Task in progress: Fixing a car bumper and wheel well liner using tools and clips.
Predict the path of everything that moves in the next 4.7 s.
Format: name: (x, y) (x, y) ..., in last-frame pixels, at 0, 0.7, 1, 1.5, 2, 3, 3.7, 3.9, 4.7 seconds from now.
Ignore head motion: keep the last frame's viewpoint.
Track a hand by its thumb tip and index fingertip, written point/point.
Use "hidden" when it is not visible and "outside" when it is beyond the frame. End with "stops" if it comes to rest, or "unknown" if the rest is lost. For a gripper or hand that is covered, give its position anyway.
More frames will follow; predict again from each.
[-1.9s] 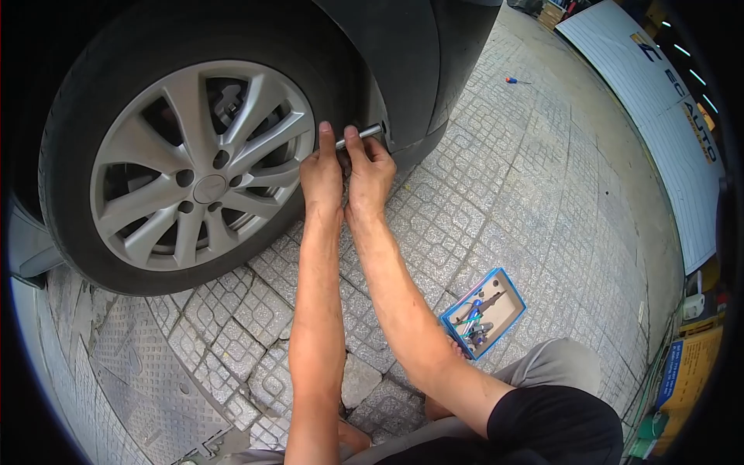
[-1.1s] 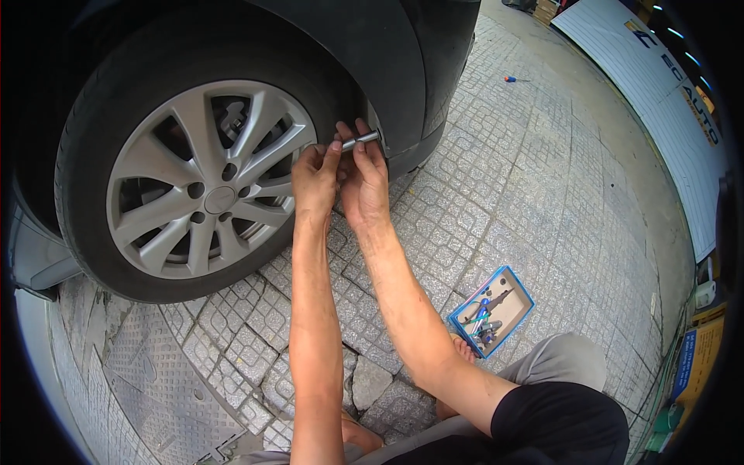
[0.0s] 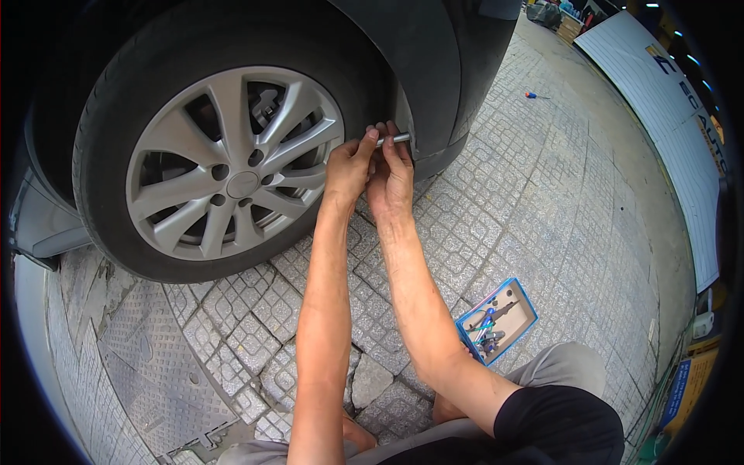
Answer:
chrome socket tool: (391, 139) (366, 146) (368, 145) (361, 142) (381, 142) (395, 138) (388, 136) (366, 77) (367, 36)
left hand: (372, 130)/(374, 159) (346, 131)/(352, 159) (349, 139)/(349, 153) (348, 134)/(364, 137) (358, 129)/(369, 146) (386, 138)/(382, 145) (382, 134)/(383, 155) (340, 86)/(360, 116) (364, 37)/(370, 46)
right hand: (392, 138)/(387, 124) (370, 143)/(363, 138) (371, 141)/(361, 144) (372, 139)/(361, 139) (383, 140)/(374, 140) (403, 135)/(389, 131) (399, 131)/(381, 133) (359, 77)/(354, 81) (385, 22)/(368, 29)

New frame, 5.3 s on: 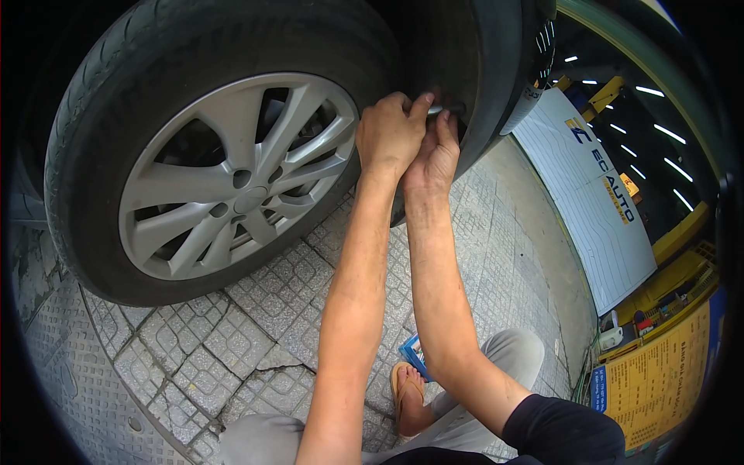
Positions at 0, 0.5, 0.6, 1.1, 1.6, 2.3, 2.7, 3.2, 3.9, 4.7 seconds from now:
left hand: (425, 99)/(411, 114) (418, 104)/(408, 110) (417, 101)/(409, 124) (422, 118)/(416, 112) (427, 111)/(411, 106) (437, 109)/(417, 109) (431, 98)/(416, 120) (431, 102)/(419, 125) (425, 94)/(411, 124) (412, 95)/(404, 113)
right hand: (452, 110)/(443, 93) (446, 108)/(433, 102) (448, 108)/(435, 101) (446, 100)/(428, 102) (438, 96)/(425, 105) (454, 104)/(426, 104) (453, 106)/(426, 104) (454, 106)/(429, 106) (448, 107)/(422, 103) (438, 108)/(420, 100)

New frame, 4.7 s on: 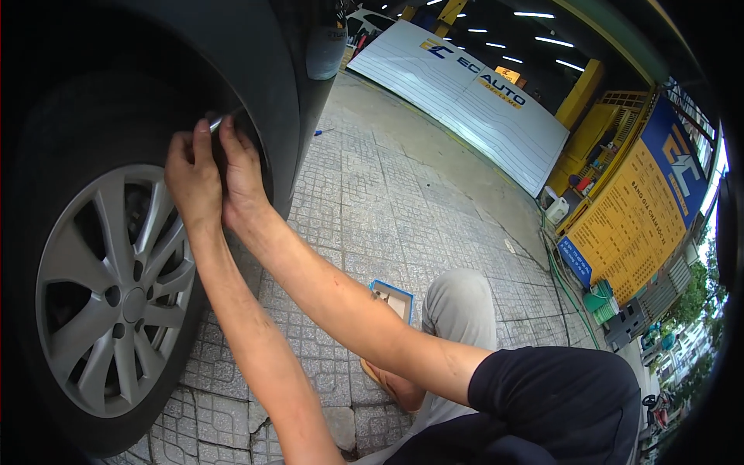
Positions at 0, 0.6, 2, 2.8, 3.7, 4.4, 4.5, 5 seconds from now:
chrome socket tool: (215, 123) (221, 120) (208, 126) (199, 131) (202, 134) (223, 253) (225, 258) (242, 308)
left hand: (201, 122)/(207, 142) (191, 125)/(204, 138) (182, 123)/(198, 138) (180, 121)/(199, 137) (191, 121)/(204, 143) (168, 136)/(172, 145) (163, 139)/(165, 146) (225, 286)/(242, 298)
right hand: (229, 120)/(212, 121) (214, 121)/(205, 125) (214, 118)/(204, 128) (217, 113)/(199, 125) (219, 159)/(197, 168) (365, 310)/(360, 306) (368, 316)/(364, 311) (399, 321)/(409, 306)

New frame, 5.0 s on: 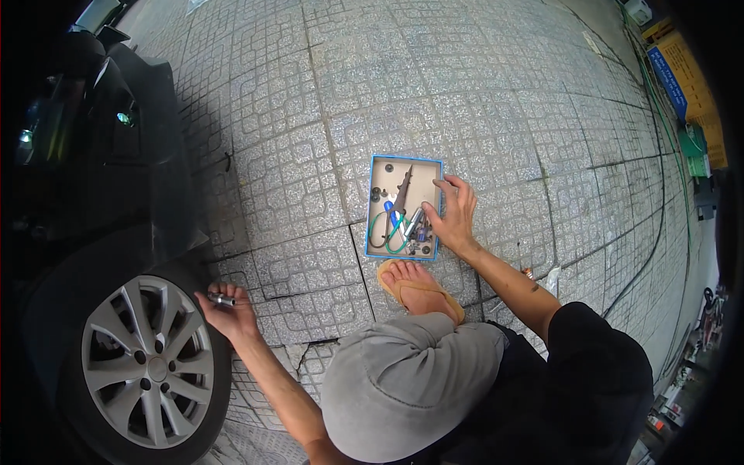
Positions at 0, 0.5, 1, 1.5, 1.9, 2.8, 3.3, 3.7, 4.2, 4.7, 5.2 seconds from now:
chrome socket tool: (222, 300) (320, 264) (322, 267) (326, 268) (330, 264) (295, 272) (293, 271) (342, 223) (336, 226) stops
blue cardboard tool tray: (403, 207) (388, 203) stops
small dark fasteners: hidden hidden hidden hidden hidden hidden (432, 193) (429, 197) (426, 203) (423, 208) (421, 201)
left hand: (197, 292)/(216, 293) (327, 267)/(315, 259) (329, 277)/(314, 269) (332, 272)/(317, 262) (336, 268)/(318, 258) (339, 265)/(324, 254) (300, 273)/(285, 266) (349, 228)/(337, 221) (355, 236)/(350, 230) (345, 236)/(340, 230) (342, 239)/(338, 233)
right hand: (430, 208)/(442, 183) (412, 184)/(418, 173) (373, 178)/(370, 174) (407, 190)/(405, 182) (421, 219)/(409, 207) (425, 218)/(421, 217) (438, 186)/(422, 191) (421, 234)/(421, 232) (413, 217)/(410, 215) (425, 207)/(423, 205) (432, 217)/(430, 213)

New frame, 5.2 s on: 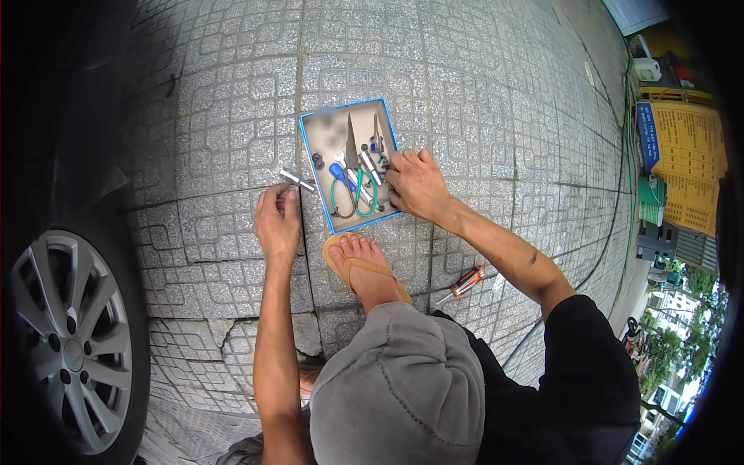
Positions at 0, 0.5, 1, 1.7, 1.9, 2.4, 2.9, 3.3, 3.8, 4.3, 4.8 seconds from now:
green-handled scissors: (351, 172) (351, 172) (351, 172) (351, 172) (351, 172) (344, 170) (317, 166) (317, 166) hidden hidden hidden
small dark fasteners: (392, 168) (392, 161) (384, 158) (374, 153) (382, 153) (403, 154) (361, 175) outside hidden hidden hidden
left hand: (290, 194)/(286, 187) (296, 188)/(292, 181) (292, 195)/(287, 188) (336, 197)/(324, 178) (347, 201)/(332, 181) (330, 178)/(323, 177) (312, 181)/(332, 169) (204, 117)/(232, 141) unknown
right hand: (400, 188)/(398, 184) (398, 161)/(395, 160) (392, 168)/(389, 165) (378, 158)/(373, 155) (368, 164)/(367, 160) (401, 157)/(401, 159) (383, 171)/(372, 170) outside unknown

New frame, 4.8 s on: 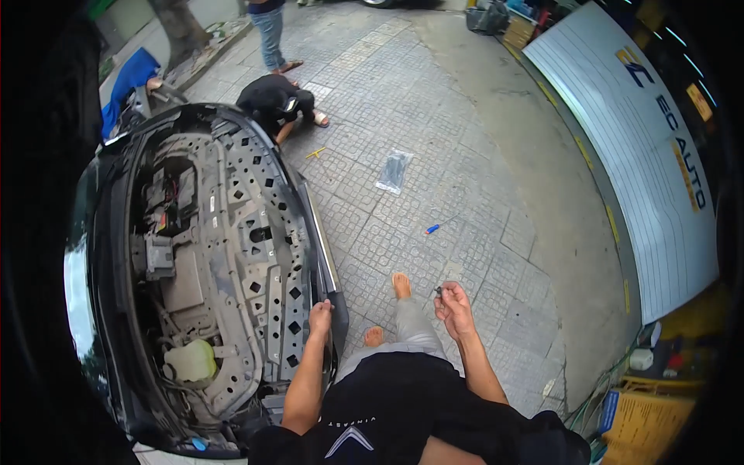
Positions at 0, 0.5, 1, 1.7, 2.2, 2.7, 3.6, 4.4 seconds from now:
small dark fasteners: (441, 291) (300, 207) (220, 243) (221, 245) (220, 249) (219, 249) (221, 253) hidden
left hand: (328, 300)/(333, 308) (332, 316)/(342, 319) (301, 316)/(312, 313) (239, 259)/(240, 270) (258, 272)/(261, 280) (285, 299)/(293, 302) (290, 304)/(300, 306) (316, 304)/(328, 306)
right hand: (440, 292)/(437, 290) (305, 210)/(301, 205) (224, 241)/(220, 242) (228, 240)/(224, 242) (227, 242)/(223, 244) (225, 242)/(223, 246) (224, 252)/(227, 244) (229, 256)/(227, 255)

